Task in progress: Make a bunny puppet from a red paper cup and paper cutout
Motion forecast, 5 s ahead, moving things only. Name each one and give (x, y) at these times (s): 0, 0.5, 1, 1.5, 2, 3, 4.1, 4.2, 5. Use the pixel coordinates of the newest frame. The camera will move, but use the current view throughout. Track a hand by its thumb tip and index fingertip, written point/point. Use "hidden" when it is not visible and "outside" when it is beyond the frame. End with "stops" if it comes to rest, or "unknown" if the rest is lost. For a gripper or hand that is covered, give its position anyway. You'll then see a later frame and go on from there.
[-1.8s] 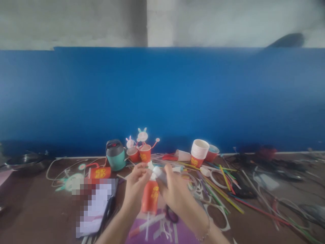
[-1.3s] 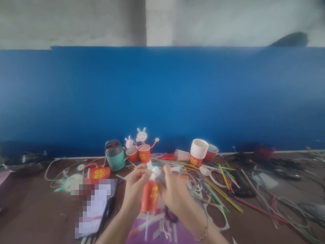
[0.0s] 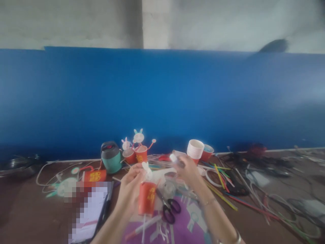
glue stick: (181, 169) (191, 166) (190, 168) (190, 168) (190, 168) (190, 166) (162, 171) (162, 171) (153, 176)
white and green paper bunny ear: (145, 166) (146, 167) (147, 171) (157, 176) (155, 175) (145, 169) (146, 171) (146, 171) (142, 168)
left hand: (148, 170)/(146, 176) (147, 171)/(146, 175) (147, 177)/(150, 178) (149, 176)/(145, 166) (150, 179)/(152, 173) (147, 171)/(145, 176) (150, 171)/(147, 177) (150, 171)/(148, 177) (144, 169)/(145, 174)

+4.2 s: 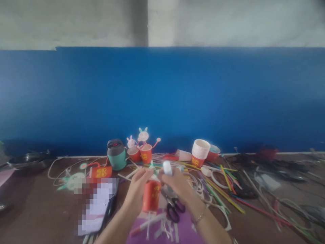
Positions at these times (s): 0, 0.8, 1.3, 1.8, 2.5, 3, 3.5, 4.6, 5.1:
glue stick: (168, 169) (158, 174) (158, 174) (159, 174) (159, 173) (159, 174) (163, 170) (163, 171) (159, 176)
left hand: (155, 169)/(152, 175) (149, 167)/(150, 172) stops
right hand: (161, 177)/(160, 178) (155, 176)/(155, 174) (155, 175)/(156, 174) (155, 174)/(157, 174) (156, 175)/(158, 175) (157, 175)/(159, 174) (161, 171)/(163, 170) (162, 171)/(163, 172) (156, 178)/(159, 177)

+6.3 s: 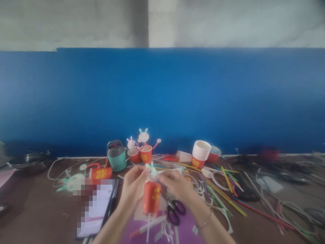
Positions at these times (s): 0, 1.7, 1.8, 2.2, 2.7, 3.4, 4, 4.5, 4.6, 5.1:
red paper cup puppet with bunny head: (151, 196) (151, 196) (151, 196) (151, 196) (151, 196) (151, 203) (161, 214) stops
glue stick: (162, 176) (197, 168) stops
white and green paper bunny ear: (148, 167) (149, 167) (149, 167) (151, 168) (160, 174) (155, 185) (171, 162) (166, 168) stops
left hand: (150, 167)/(148, 175) (151, 168)/(151, 175) (150, 168)/(150, 174) (152, 170)/(150, 176) (156, 175)/(153, 173) (147, 168)/(150, 164) (156, 177)/(157, 175) (158, 179)/(158, 177) (159, 178)/(160, 176) (160, 178)/(161, 179)
right hand: (157, 175)/(159, 188) (198, 168)/(199, 167) unknown

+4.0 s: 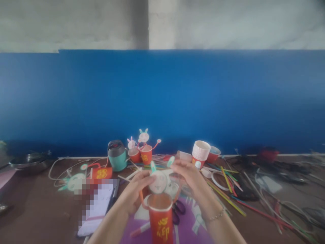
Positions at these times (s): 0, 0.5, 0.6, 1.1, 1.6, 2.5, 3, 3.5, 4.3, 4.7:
white and green paper bunny ear: (171, 162) (166, 168) (165, 167) (166, 168) (167, 169) (167, 171) (168, 172) (166, 167) (169, 167) (166, 169)
left hand: (157, 177)/(157, 175) (158, 178)/(158, 176) (159, 178)/(160, 176) (161, 178)/(161, 178) (162, 179)/(162, 180) (165, 179)/(163, 185) (165, 180)/(162, 187) (162, 178)/(159, 184) (163, 178)/(163, 180) (164, 179)/(164, 185)
right hand: (171, 165)/(171, 168) (165, 173)/(166, 175) (165, 173)/(165, 174) (166, 174)/(165, 176) (166, 176)/(169, 180) (164, 175)/(166, 181) (164, 176)/(166, 180) (164, 173)/(164, 176) (167, 166)/(169, 178) (166, 170)/(171, 181)

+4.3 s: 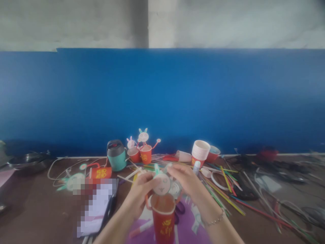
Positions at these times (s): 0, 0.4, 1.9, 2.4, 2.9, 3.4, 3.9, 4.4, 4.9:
white and green paper bunny ear: (168, 167) (165, 169) (165, 174) (164, 175) (163, 175) (159, 170) (159, 167) (156, 167) (159, 169)
left hand: (162, 178)/(162, 180) (163, 179)/(163, 184) (163, 181)/(161, 191) (165, 182)/(163, 188) (165, 183)/(166, 182) (160, 177)/(161, 179) (160, 176)/(162, 172) (157, 174)/(159, 173) (153, 166)/(158, 176)
right hand: (167, 166)/(168, 178) (166, 170)/(171, 181) (169, 180)/(164, 163) (168, 175)/(166, 163) (168, 176)/(166, 163) (166, 178)/(163, 163) (164, 176)/(164, 163) (162, 177)/(162, 163) (166, 183)/(163, 171)

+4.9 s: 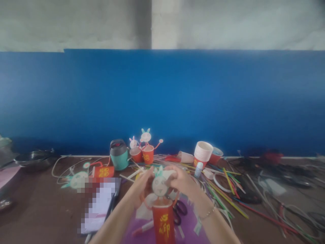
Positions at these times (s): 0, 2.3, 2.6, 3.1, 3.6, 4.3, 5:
red paper cup puppet with bunny head: (163, 217) (173, 218) stops
glue stick: (199, 169) (176, 169) (165, 176) (164, 176) (166, 173) (166, 177) (200, 168)
white and green paper bunny ear: (161, 169) (153, 168) (153, 168) (153, 169) (155, 171) stops
left hand: (155, 166)/(160, 177) (152, 170)/(151, 173) (154, 171)/(153, 174) (152, 174)/(153, 176) (154, 175)/(154, 177) (152, 174)/(152, 177) (155, 173)/(153, 177)
right hand: (168, 183)/(165, 171) (175, 172)/(173, 168) (166, 181)/(163, 176) (162, 179)/(163, 179) (164, 175)/(165, 176) (165, 179)/(165, 180) (199, 167)/(200, 166)

